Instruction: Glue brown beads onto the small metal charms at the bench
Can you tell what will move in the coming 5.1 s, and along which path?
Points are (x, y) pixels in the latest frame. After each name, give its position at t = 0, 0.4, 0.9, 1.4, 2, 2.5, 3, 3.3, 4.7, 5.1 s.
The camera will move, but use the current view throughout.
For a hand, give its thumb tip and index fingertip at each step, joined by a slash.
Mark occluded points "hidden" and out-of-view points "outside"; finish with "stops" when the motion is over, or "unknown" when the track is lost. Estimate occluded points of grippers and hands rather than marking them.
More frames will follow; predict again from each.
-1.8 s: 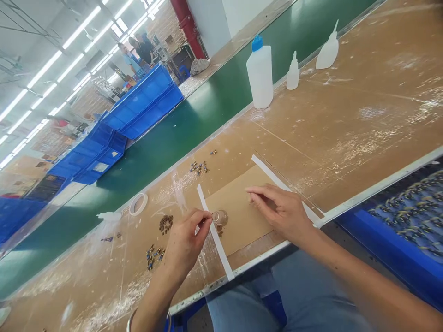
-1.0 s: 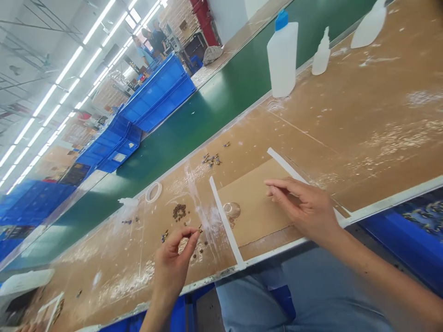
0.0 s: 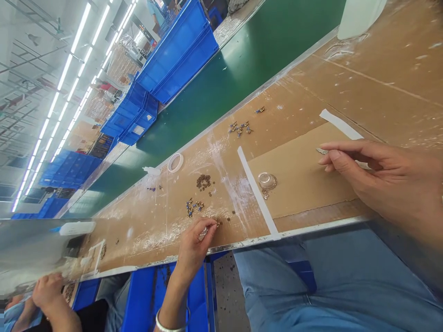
small metal charm: (218, 223) (219, 223) (221, 222) (219, 223) (221, 222) (221, 221) (241, 235) (270, 256) (233, 146) (233, 146)
left hand: (214, 225)/(218, 227) (216, 225)/(219, 227) (217, 225)/(220, 225) (216, 225)/(220, 226) (219, 225)/(223, 227) (219, 225)/(222, 227) (235, 241)/(237, 240) (259, 262)/(268, 264) (219, 152)/(221, 152) (182, 213)/(186, 212)

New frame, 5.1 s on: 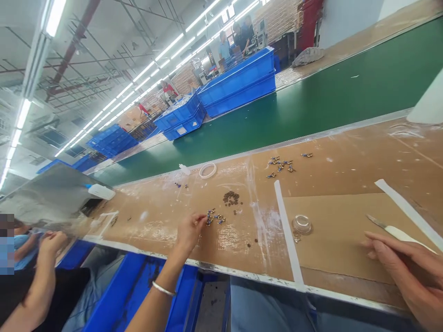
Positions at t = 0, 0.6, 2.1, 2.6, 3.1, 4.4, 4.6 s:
white-handled craft knife: (400, 236) (400, 236) hidden (272, 288) (261, 280) stops
small metal charm: (208, 217) (225, 219) (254, 280) stops
left hand: (206, 217)/(208, 218) (225, 221)/(227, 220) (259, 285)/(250, 280) (259, 284)/(252, 283) stops

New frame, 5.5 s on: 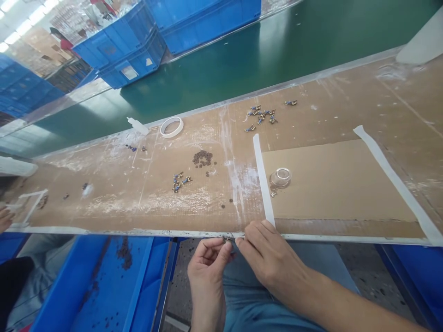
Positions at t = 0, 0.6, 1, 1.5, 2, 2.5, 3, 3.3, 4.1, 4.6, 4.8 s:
white-handled craft knife: (235, 240) (277, 242) (293, 264) (296, 269) (298, 275) (300, 281) (375, 170) (381, 165) (386, 164) stops
small metal charm: (228, 239) (229, 247) (258, 260) (268, 277) (268, 283) (265, 280) (259, 203) (282, 171) (283, 165) (289, 163) (267, 170)
left hand: (231, 241)/(223, 242) (230, 251)/(221, 242) (257, 266)/(252, 262) (269, 277)/(259, 274) (272, 289)/(260, 285) (268, 285)/(254, 277) (263, 211)/(254, 204) (282, 174)/(277, 172) (283, 165)/(276, 165) (289, 166)/(282, 168) (268, 174)/(260, 170)
right hand: (244, 243)/(243, 253) (275, 246)/(269, 241) (276, 256)/(260, 257) (283, 275)/(268, 276) (281, 277)/(271, 284) (280, 275)/(270, 276) (370, 180)/(353, 167) (372, 171)/(360, 158) (378, 166)/(366, 158) (380, 166)/(366, 157) (382, 168)/(368, 158)

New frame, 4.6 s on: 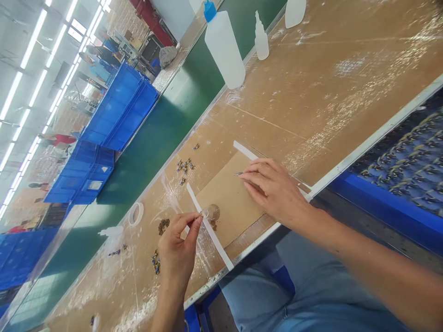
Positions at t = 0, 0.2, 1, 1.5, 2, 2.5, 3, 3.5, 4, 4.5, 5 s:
small metal charm: (201, 213) (188, 231) (192, 267) (193, 266) (193, 265) (193, 263) (193, 262) (193, 266) (189, 300) (190, 313) (205, 314)
left hand: (199, 218)/(201, 218) (186, 238)/(185, 234) (187, 274)/(188, 269) (189, 271)/(190, 269) (189, 269)/(192, 269) (190, 267)/(193, 268) (189, 266)/(194, 267) (189, 270)/(191, 269) (185, 319)/(184, 319) outside (195, 324)/(195, 319)
right hand: (247, 181)/(239, 179) (248, 182)/(239, 179) (245, 187)/(240, 184) (246, 188)/(240, 184) (246, 188)/(240, 183) (246, 189)/(238, 184) (246, 187)/(240, 182) (247, 187)/(240, 182) (251, 189)/(243, 184) (250, 190)/(241, 185) (237, 246)/(224, 244)

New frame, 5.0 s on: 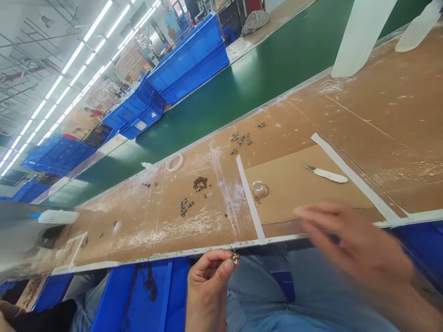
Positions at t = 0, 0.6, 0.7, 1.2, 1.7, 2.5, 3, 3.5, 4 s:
small metal charm: (235, 258) (246, 263) (246, 263) (255, 271) (244, 253) (222, 154) stops
small metal charm: hidden hidden hidden hidden hidden hidden (185, 204) (202, 195) (244, 186)
left hand: (233, 260)/(228, 256) (242, 267)/(239, 263) (243, 268)/(239, 265) (249, 281)/(257, 280) (234, 257)/(238, 255) (182, 199)/(184, 199) (183, 205)/(188, 202) (197, 196)/(198, 194) (241, 189)/(241, 188)
right hand: (309, 218)/(299, 210) (260, 263)/(252, 263) (261, 263)/(253, 263) (266, 267)/(256, 266) (276, 254)/(262, 245) unknown

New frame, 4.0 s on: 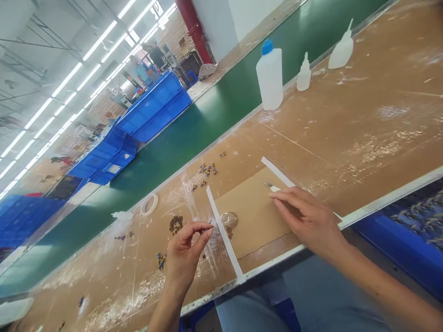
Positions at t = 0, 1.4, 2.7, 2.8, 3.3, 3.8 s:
small metal charm: (213, 226) (224, 217) (203, 257) (204, 256) (205, 256) (200, 201)
left hand: (209, 230)/(210, 228) (217, 222)/(219, 223) (202, 259)/(201, 259) (202, 259)/(202, 260) (203, 260)/(204, 261) (202, 202)/(201, 202)

